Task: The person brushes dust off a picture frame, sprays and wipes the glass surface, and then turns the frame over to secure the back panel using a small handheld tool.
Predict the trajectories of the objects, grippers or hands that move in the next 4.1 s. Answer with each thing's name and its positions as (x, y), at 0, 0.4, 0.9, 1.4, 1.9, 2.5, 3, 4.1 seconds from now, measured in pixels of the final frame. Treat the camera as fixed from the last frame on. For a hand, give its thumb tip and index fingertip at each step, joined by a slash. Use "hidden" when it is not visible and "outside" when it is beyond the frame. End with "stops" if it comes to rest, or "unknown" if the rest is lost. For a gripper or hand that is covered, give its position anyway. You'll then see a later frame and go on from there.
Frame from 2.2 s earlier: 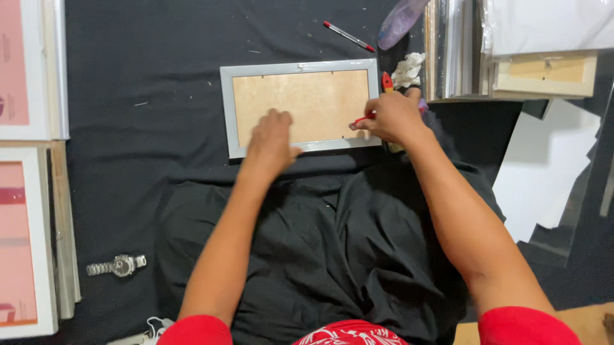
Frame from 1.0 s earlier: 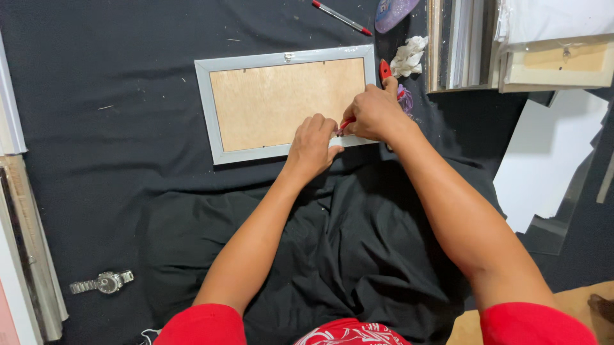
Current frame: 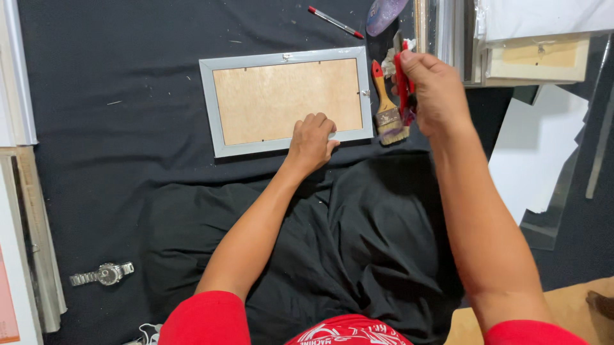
red utility knife with purple cord: (403, 81) (379, 89) (373, 97) (369, 93) (372, 82) (436, 75) (407, 66) (335, 52)
left hand: (336, 142)/(332, 132) (308, 108)/(301, 89) (310, 115)/(289, 81) (306, 118)/(291, 81) (307, 117)/(290, 80) (311, 113)/(286, 78) (218, 108)/(194, 96) (217, 96)/(207, 108)
right hand: (402, 54)/(399, 67) (361, 86)/(356, 90) (341, 100)/(335, 106) (340, 100)/(335, 108) (344, 96)/(336, 103) (365, 75)/(349, 79) (368, 92)/(381, 95) (355, 93)/(369, 93)

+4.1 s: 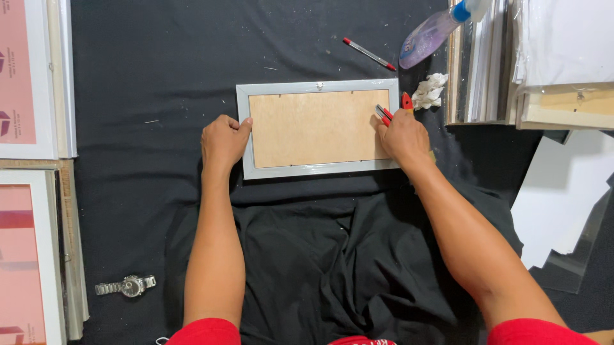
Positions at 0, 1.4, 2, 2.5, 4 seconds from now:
red utility knife with purple cord: (388, 118) (417, 122) stops
left hand: (249, 121)/(238, 131) (259, 111)/(257, 109) (241, 98)/(262, 105) (239, 96)/(263, 108) (258, 107)/(246, 120)
right hand: (384, 125)/(397, 124) (397, 116)/(401, 109) (381, 122)/(389, 102) (324, 132)/(304, 114) (407, 116)/(404, 104)

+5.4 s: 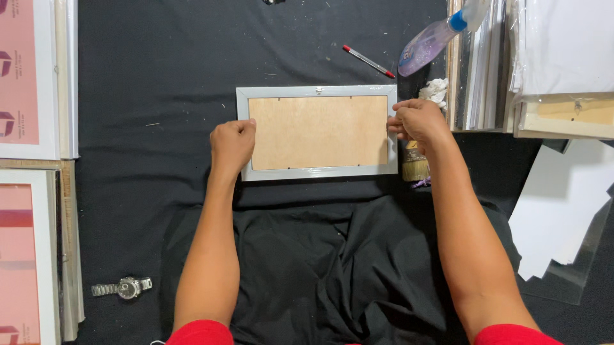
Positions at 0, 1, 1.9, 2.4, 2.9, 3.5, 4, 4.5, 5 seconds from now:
left hand: (251, 126)/(253, 140) (248, 125)/(251, 123) (250, 126)/(251, 122) (257, 122)/(258, 124) (255, 118)/(256, 118) (257, 123)/(253, 125) (258, 125)/(252, 126) (259, 124)/(254, 124) (259, 123)/(258, 127)
right hand: (401, 119)/(396, 108) (376, 119)/(380, 106) (268, 101)/(261, 98) (255, 105)/(256, 93) (387, 155)/(396, 142) (323, 188)/(318, 167) (294, 182)/(293, 170) (310, 188)/(308, 166) (362, 180)/(366, 167)

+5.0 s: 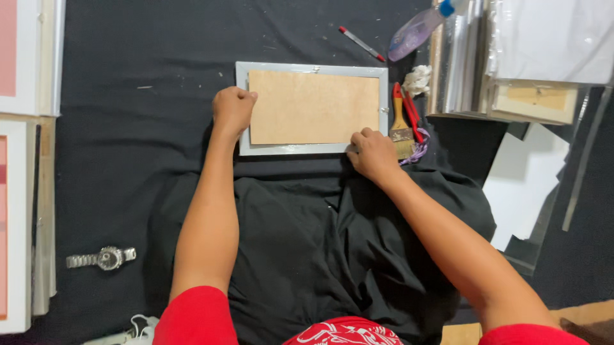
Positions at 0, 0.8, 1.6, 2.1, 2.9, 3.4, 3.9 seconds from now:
right hand: (352, 155)/(356, 143) (357, 135)/(369, 125) (378, 107)/(385, 110) (377, 118)/(387, 108) stops

